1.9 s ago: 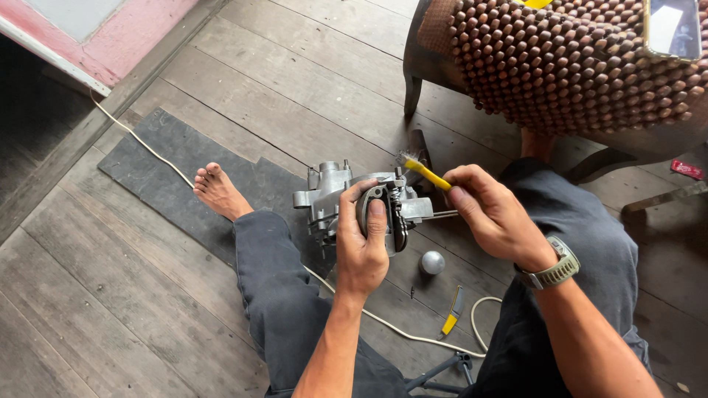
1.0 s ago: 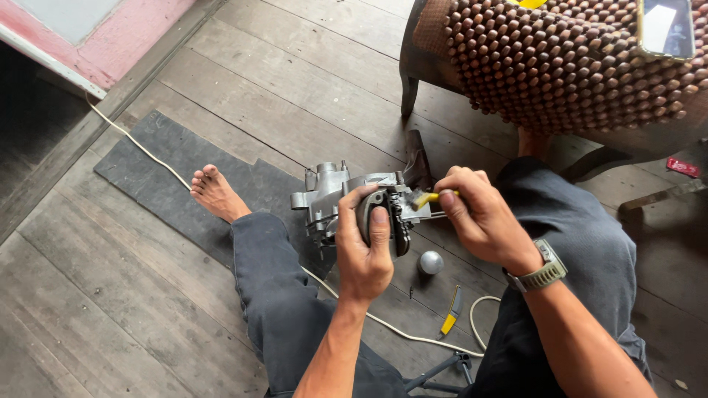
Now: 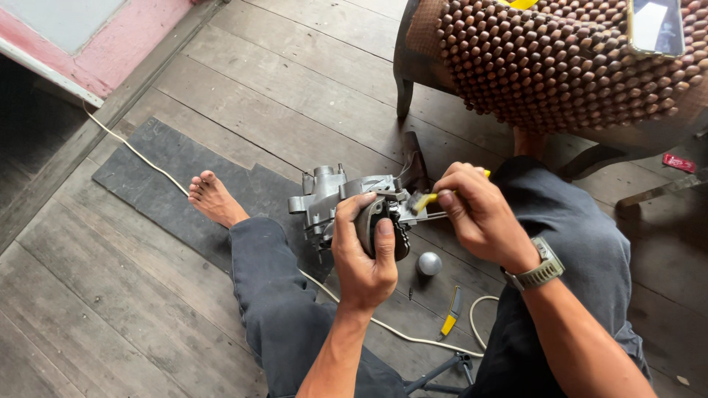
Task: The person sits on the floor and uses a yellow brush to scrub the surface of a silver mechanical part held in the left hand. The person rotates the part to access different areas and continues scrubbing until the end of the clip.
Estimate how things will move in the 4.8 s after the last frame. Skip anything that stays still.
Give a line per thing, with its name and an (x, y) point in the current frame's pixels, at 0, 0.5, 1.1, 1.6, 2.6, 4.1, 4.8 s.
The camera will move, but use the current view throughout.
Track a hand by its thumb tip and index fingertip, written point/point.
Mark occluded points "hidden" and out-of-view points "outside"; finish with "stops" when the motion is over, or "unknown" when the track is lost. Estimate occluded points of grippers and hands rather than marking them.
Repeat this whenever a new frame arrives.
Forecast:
left hand: (384, 223)/(372, 197) (383, 223)/(371, 198) (389, 222)/(373, 199) (391, 219)/(373, 198) (390, 220)/(371, 199) (377, 215)/(372, 195) (369, 216)/(376, 194)
right hand: (440, 191)/(433, 199) (439, 188)/(436, 193) (430, 197)/(427, 201) (429, 195)/(428, 198) (435, 193)/(433, 195) (426, 197)/(425, 200) (435, 188)/(434, 193)

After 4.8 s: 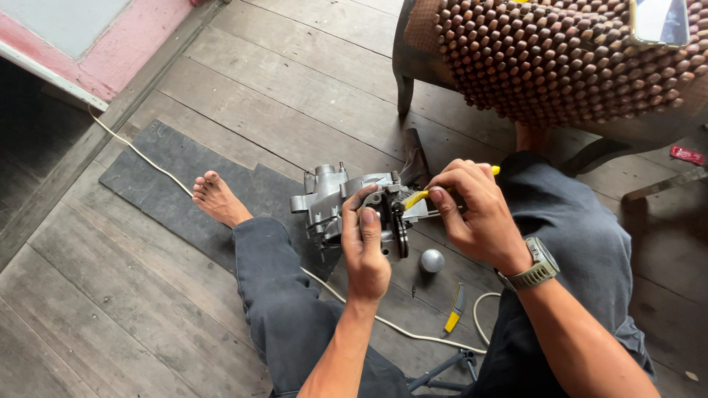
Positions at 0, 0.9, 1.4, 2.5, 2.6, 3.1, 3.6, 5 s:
yellow wire brush: (423, 196) (436, 185) (420, 210) (423, 200) (422, 200) (406, 220) (407, 218) (417, 209)
small silver mechanical part with gear: (388, 220) (381, 227) (385, 226) (388, 236) (389, 236) (394, 237) stops
left hand: (366, 215)/(373, 193) (342, 210)/(365, 182) (348, 204)/(378, 180) (350, 204)/(386, 194) (355, 202)/(387, 195) (367, 206)/(388, 201) stops
right hand: (431, 187)/(429, 191) (447, 177)/(442, 181) (427, 202)/(423, 204) (430, 192)/(426, 195) (431, 192)/(426, 195) (415, 213)/(412, 217) (416, 210)/(415, 216) (425, 200)/(422, 204)

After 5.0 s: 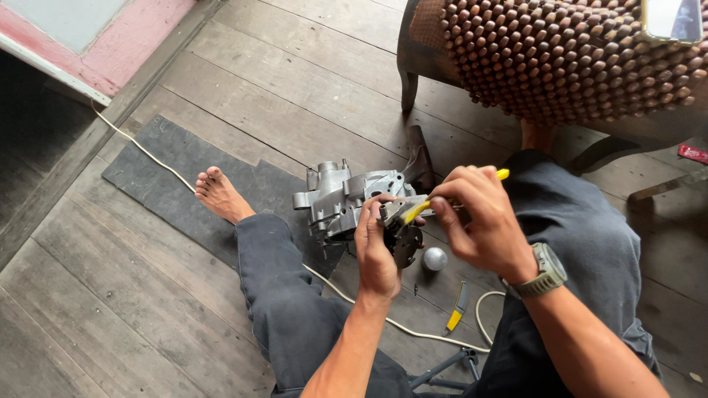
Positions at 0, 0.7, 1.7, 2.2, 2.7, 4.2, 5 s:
yellow wire brush: (424, 207) (429, 200) (413, 218) (425, 202) (425, 203) (426, 203) (420, 209)
right hand: (432, 198)/(429, 202) (438, 191)/(435, 195) (422, 210)/(421, 213) (434, 192)/(430, 198) (433, 194)/(430, 199) (434, 194)/(431, 197) (430, 202)/(428, 204)

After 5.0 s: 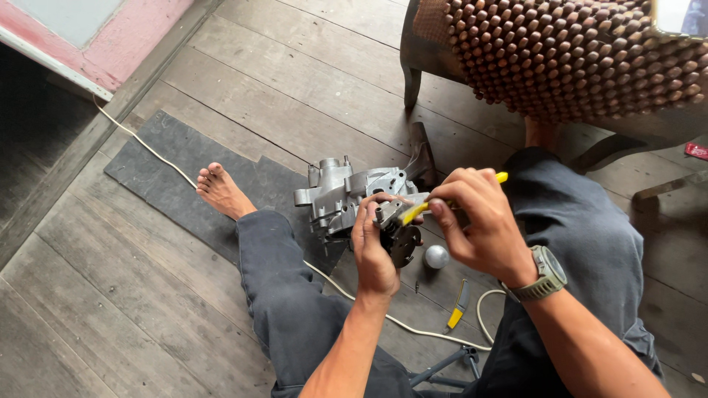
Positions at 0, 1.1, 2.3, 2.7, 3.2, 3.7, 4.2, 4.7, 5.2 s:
yellow wire brush: (421, 208) (415, 220) (429, 205) (422, 207) (416, 224) (415, 230) (422, 218) (416, 228) (420, 225)
small silver mechanical part with gear: (399, 232) (398, 232) (396, 227) (388, 229) (381, 230) (378, 230) stops
left hand: (369, 206)/(391, 201) (369, 203)/(391, 194) (374, 205)/(393, 187) (368, 206)/(388, 193) (365, 205)/(387, 202) (354, 207)/(383, 208) (353, 211)/(377, 209) (352, 214)/(375, 209) (347, 218)/(377, 211)
right hand: (431, 201)/(429, 203) (423, 214)/(422, 216) (438, 198)/(435, 200) (432, 200)/(429, 203) (426, 216)/(422, 215) (426, 221)/(423, 220) (436, 211)/(432, 210) (426, 223)/(422, 221) (432, 218)/(430, 217)

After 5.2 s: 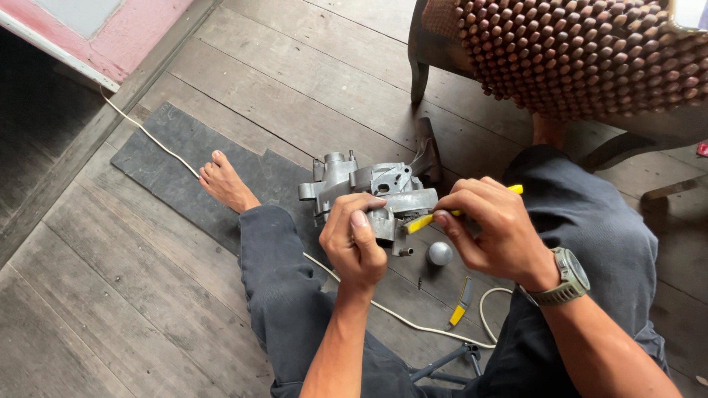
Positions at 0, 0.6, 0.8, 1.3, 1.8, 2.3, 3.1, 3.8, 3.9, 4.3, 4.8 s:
yellow wire brush: (427, 220) (425, 222) (440, 204) (444, 206) (468, 184) (469, 170) (457, 196) (433, 212) (437, 205) (440, 202) (442, 201)
small silver mechanical part with gear: (384, 229) (388, 232) (394, 234) (404, 224) (432, 235) (418, 233) (413, 231) stops
left hand: (353, 211)/(384, 205) (364, 216)/(389, 208) (371, 219)/(393, 210) (378, 208)/(399, 197) (409, 210)/(432, 193) (391, 202)/(433, 208) (379, 206)/(402, 211) (385, 210)/(406, 211) (384, 211)/(405, 211) (380, 212)/(401, 212) (377, 212)/(398, 211)
right hand: (440, 213)/(437, 212) (435, 217)/(435, 218) (452, 194)/(441, 202) (421, 235)/(422, 207) (449, 191)/(436, 195) (458, 174)/(445, 177) (440, 200)/(448, 191) (433, 214)/(444, 213) (439, 209)/(451, 206) (443, 204)/(455, 203) (446, 202)/(457, 203)

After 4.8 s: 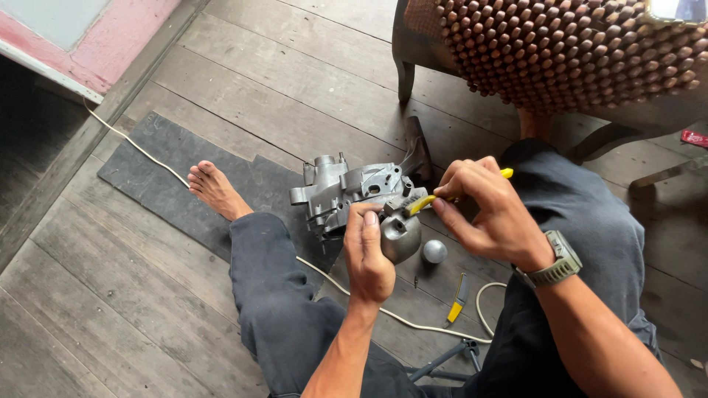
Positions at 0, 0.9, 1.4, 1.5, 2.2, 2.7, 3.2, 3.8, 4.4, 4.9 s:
yellow wire brush: (428, 200) (417, 216) (423, 209) (428, 202) (424, 209) (424, 206) (415, 225) (429, 213) (418, 231) (421, 224)
right hand: (432, 202)/(443, 202) (418, 218)/(431, 219) (424, 211)/(440, 212) (431, 202)/(444, 205) (427, 210)/(440, 213) (427, 208)/(441, 210) (417, 225)/(431, 228) (431, 211)/(440, 215) (421, 230)/(429, 235) (422, 222)/(433, 227)

